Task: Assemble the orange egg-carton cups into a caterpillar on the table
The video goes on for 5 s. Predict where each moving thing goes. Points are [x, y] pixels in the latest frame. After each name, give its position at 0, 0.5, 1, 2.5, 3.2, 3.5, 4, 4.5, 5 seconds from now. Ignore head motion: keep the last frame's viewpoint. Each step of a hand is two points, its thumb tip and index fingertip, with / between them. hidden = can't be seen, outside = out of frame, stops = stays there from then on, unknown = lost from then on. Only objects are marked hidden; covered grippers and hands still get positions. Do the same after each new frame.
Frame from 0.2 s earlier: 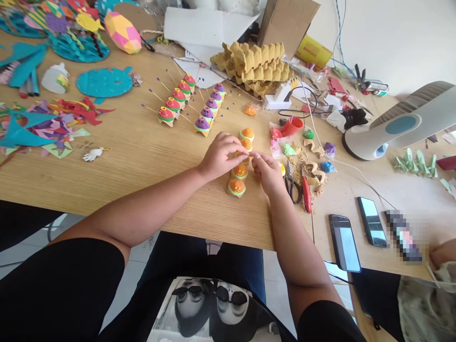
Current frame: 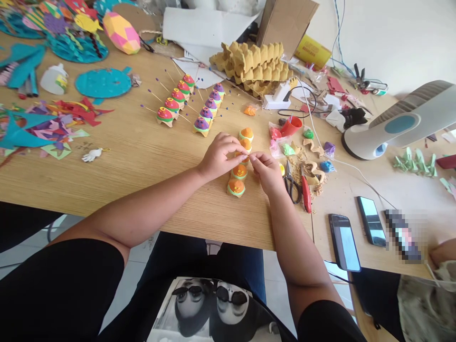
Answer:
left hand: [247, 155]/[247, 154] [247, 156]/[247, 155] [244, 150]/[246, 149] [238, 160]/[237, 154] [237, 161]/[237, 154] [238, 160]/[237, 154] [238, 160]/[237, 154] [242, 160]/[237, 152] [242, 160]/[237, 152]
right hand: [252, 154]/[249, 158] [250, 154]/[248, 158] [248, 155]/[249, 160] [243, 161]/[245, 165] [242, 160]/[247, 165] [243, 160]/[246, 165] [244, 158]/[250, 162] stops

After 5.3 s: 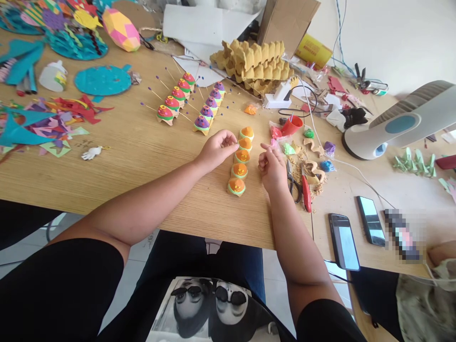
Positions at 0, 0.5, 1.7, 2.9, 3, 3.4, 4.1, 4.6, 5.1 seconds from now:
small bit of yellow clay: hidden [261, 163] [251, 145] hidden hidden [251, 155] stops
left hand: [238, 146]/[236, 144] [250, 158]/[248, 151] [246, 151]/[246, 146] [239, 142]/[244, 147] [239, 142]/[244, 147] [248, 155]/[250, 150] [252, 159]/[251, 157] [248, 156]/[252, 150] [248, 159]/[252, 153]
right hand: [268, 145]/[259, 144] [285, 141]/[266, 127] [261, 150]/[261, 156] [256, 151]/[253, 160] [255, 151]/[253, 161] [251, 153]/[251, 161] [254, 153]/[254, 173] [254, 153]/[252, 156] [255, 152]/[253, 160]

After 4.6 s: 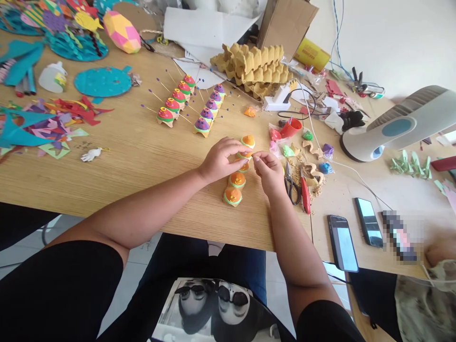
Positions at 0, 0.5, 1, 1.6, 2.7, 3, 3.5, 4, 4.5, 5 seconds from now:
left hand: [248, 159]/[252, 152] [248, 161]/[252, 155] [250, 162]/[251, 157] [250, 161]/[249, 162] [248, 169]/[255, 165] [249, 167]/[255, 161] [249, 163]/[253, 160] [249, 161]/[253, 156] stops
right hand: [254, 155]/[252, 158] [255, 154]/[253, 162] [251, 157]/[250, 167] [250, 157]/[247, 167] [251, 170]/[247, 172] [251, 166]/[247, 170] [252, 159]/[244, 169] [253, 157]/[248, 164] [252, 157]/[247, 165] [252, 157]/[249, 161]

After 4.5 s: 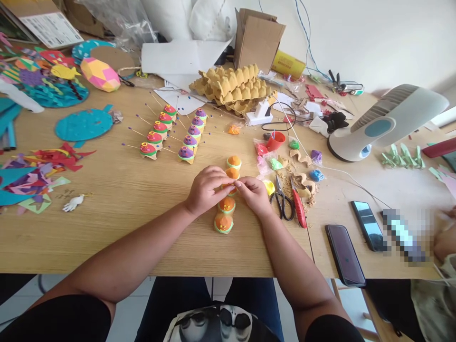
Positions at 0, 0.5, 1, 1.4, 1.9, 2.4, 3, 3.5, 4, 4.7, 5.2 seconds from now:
right hand: [235, 182]/[233, 188] [234, 182]/[234, 184] [235, 181]/[235, 186] [234, 182]/[233, 187] [234, 182]/[231, 187] [235, 182]/[232, 187] [235, 181]/[233, 185] [234, 182]/[233, 185] [252, 173]/[248, 177] [239, 180]/[240, 187] [237, 181]/[233, 183]

